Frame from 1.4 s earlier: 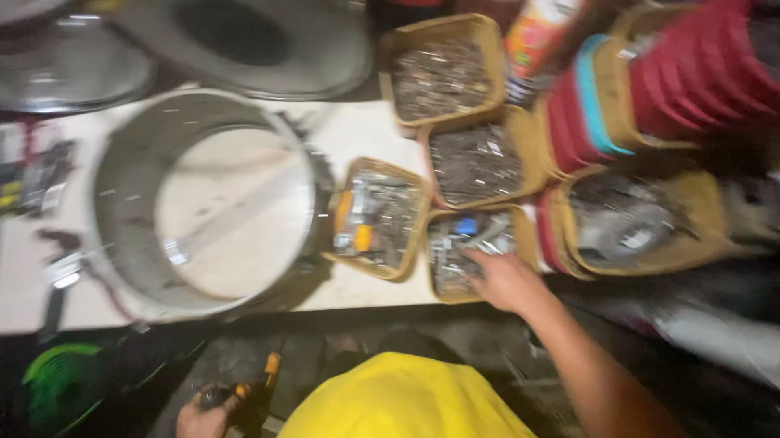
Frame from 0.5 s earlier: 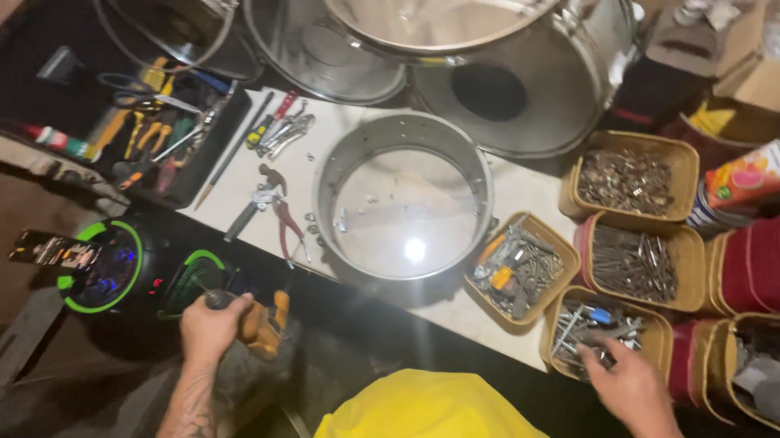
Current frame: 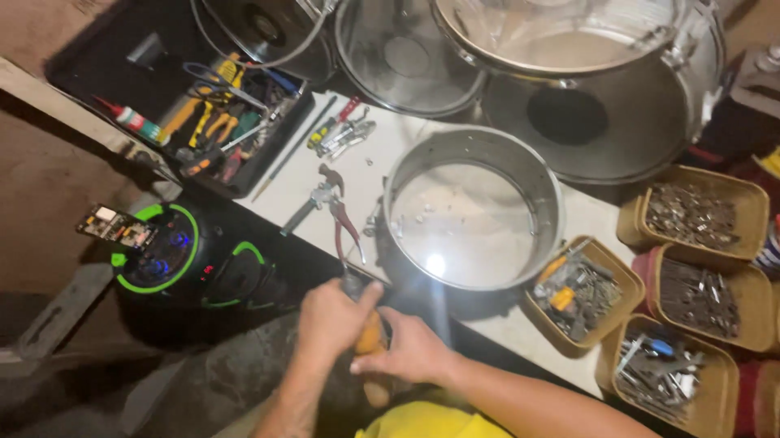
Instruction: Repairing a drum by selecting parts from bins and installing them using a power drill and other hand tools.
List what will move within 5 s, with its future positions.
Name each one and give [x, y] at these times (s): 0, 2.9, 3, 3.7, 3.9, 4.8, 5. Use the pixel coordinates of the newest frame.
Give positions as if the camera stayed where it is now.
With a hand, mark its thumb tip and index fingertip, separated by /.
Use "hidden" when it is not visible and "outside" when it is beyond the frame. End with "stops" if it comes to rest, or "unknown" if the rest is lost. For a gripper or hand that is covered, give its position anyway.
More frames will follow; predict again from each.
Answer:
orange power drill: [369, 332] [352, 217] stops
small metal bracket plate: [323, 193] [311, 189] [329, 190] [408, 360] [411, 362] [404, 345] [406, 343]
left hand: [379, 285]/[350, 303] [306, 192]/[303, 186] [316, 193]/[317, 184] [383, 345]/[395, 326] [382, 348]/[397, 331] [388, 326]/[394, 313] [389, 325]/[396, 313]

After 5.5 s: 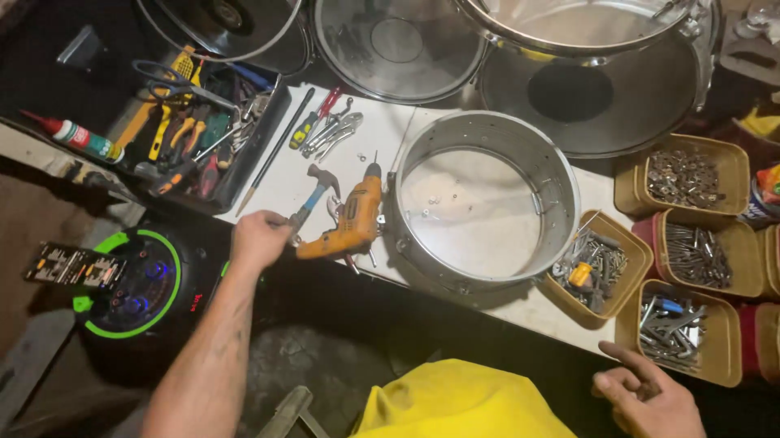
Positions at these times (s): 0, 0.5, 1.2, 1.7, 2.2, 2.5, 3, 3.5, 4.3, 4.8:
orange power drill: [357, 219] [357, 219] [357, 219] [357, 219] [355, 213] [357, 215] [345, 198] [234, 194] [228, 216] [222, 216]
small metal bracket plate: [296, 220] [317, 203] stops
red-handled pliers: [349, 257] [349, 257] [349, 257] [349, 257] [349, 261] [349, 263] [350, 239] [330, 220] [316, 223] [323, 228]
left hand: [287, 226]/[285, 222] [303, 195]/[305, 188] [316, 378]/[302, 366] [333, 313]/[320, 289] [343, 257]/[338, 219] [342, 264]/[340, 212] [337, 238]/[330, 195] [224, 230]/[230, 215] [220, 249]/[226, 237] [218, 249]/[220, 240]
right hand: [599, 372]/[602, 347] [637, 401]/[637, 391] [670, 337]/[679, 309] [540, 367]/[539, 350] [383, 308]/[393, 296] [354, 284]/[365, 264] [346, 266]/[358, 245] [331, 244]/[348, 233] [330, 248]/[331, 258] [338, 251]/[341, 261]

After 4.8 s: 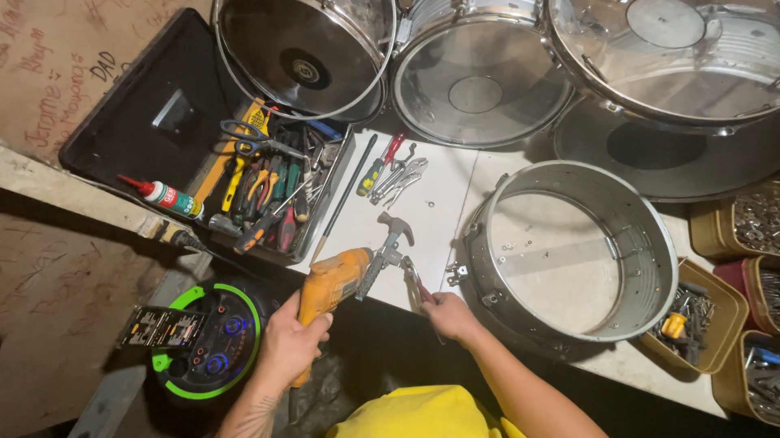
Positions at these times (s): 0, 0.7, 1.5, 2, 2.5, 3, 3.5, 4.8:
orange power drill: [331, 282] [333, 283] [330, 283] [325, 271] [342, 251] [339, 245] [339, 242] [358, 239]
small metal bracket plate: [391, 255] [392, 254] [391, 252] [388, 239] [387, 231] [384, 231] [385, 230] [395, 245]
red-handled pliers: [417, 285] [416, 284] [419, 280] [412, 267] [408, 261] [405, 259] [407, 256] [414, 272]
left hand: [328, 317]/[325, 305] [330, 314]/[329, 301] [327, 314]/[326, 300] [321, 303]/[321, 296] [347, 281]/[334, 258] [344, 272]/[327, 246] [343, 268]/[328, 245] [357, 263]/[349, 246]
right hand: [424, 305]/[426, 315] [424, 305]/[427, 315] [429, 301]/[432, 312] [412, 281]/[424, 277] [408, 272]/[418, 268] [404, 269]/[413, 267] [406, 265]/[414, 261] [413, 283]/[422, 279]

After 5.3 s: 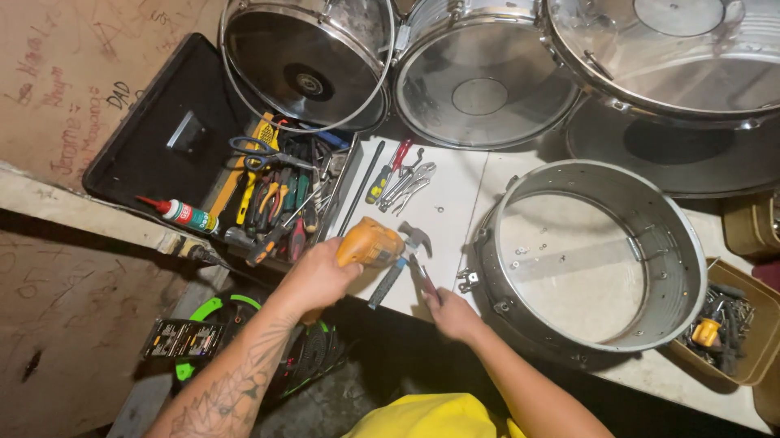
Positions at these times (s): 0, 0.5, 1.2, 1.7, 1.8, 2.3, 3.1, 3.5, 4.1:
orange power drill: [366, 245] [377, 256] [380, 255] [382, 251] [385, 251] [393, 246] [403, 238] [411, 232] [416, 225]
small metal bracket plate: [406, 252] [418, 265] [419, 266] [420, 262] stops
red-handled pliers: [425, 280] [435, 290] [440, 289] [439, 286] [438, 284] stops
left hand: [362, 271]/[355, 259] [368, 281]/[365, 264] [371, 282]/[367, 259] [375, 278]/[371, 255] [377, 278]/[372, 253] [393, 277]/[375, 256] [388, 268]/[384, 242] [400, 270]/[389, 243] [398, 263]/[389, 235]
right hand: [425, 295]/[434, 303] [440, 318]/[441, 326] [446, 311]/[451, 319] [443, 311]/[445, 318] [440, 308]/[442, 314] [437, 301]/[442, 309] [438, 290]/[444, 303] [439, 292]/[444, 304] [433, 304]/[440, 304]

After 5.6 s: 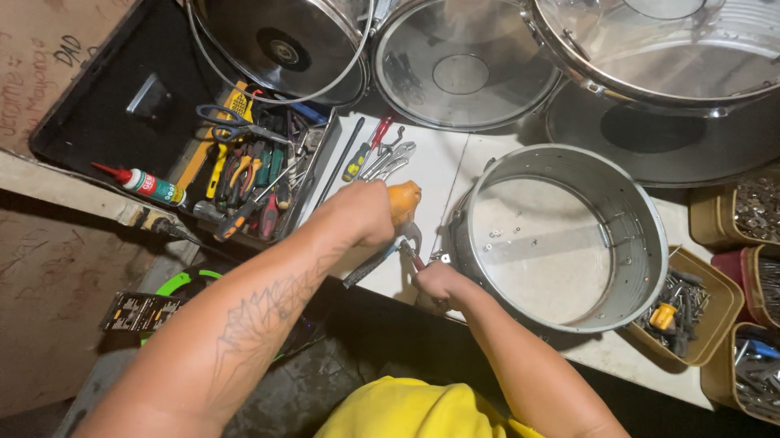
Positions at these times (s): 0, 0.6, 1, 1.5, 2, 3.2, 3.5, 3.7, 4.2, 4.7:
orange power drill: [400, 203] [379, 217] [371, 241] [391, 223] [397, 196] [400, 222] [398, 201] [389, 196] [406, 190] [412, 186]
left hand: [376, 236]/[373, 203] [361, 249]/[356, 220] [355, 272]/[345, 240] [370, 245]/[365, 213] [375, 227]/[367, 211] [383, 249]/[377, 216] [377, 232]/[372, 205] [373, 229]/[364, 214] [385, 221]/[378, 205] [388, 217]/[384, 197]

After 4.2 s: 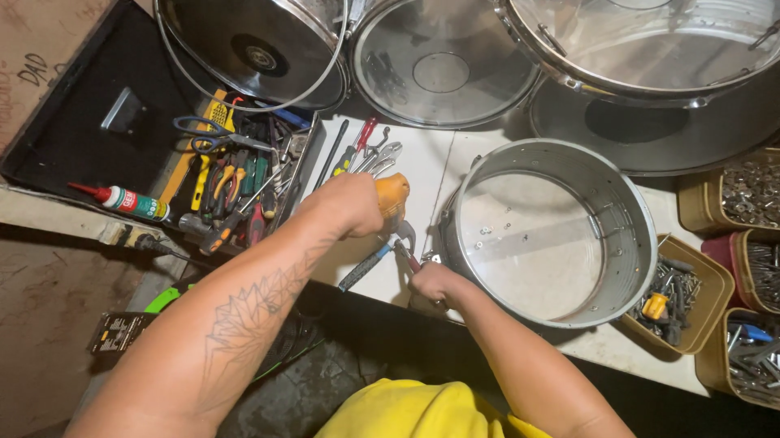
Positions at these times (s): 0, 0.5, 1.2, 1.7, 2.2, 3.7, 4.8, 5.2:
orange power drill: [389, 196] [395, 192] [359, 216] [358, 227] [362, 227] [378, 221] [376, 211] [365, 204]
left hand: [369, 229]/[362, 212] [372, 225]/[367, 205] [347, 251]/[336, 227] [345, 258]/[333, 231] [348, 255]/[338, 228] [366, 253]/[351, 219] [363, 246]/[352, 219] [348, 234]/[339, 215]

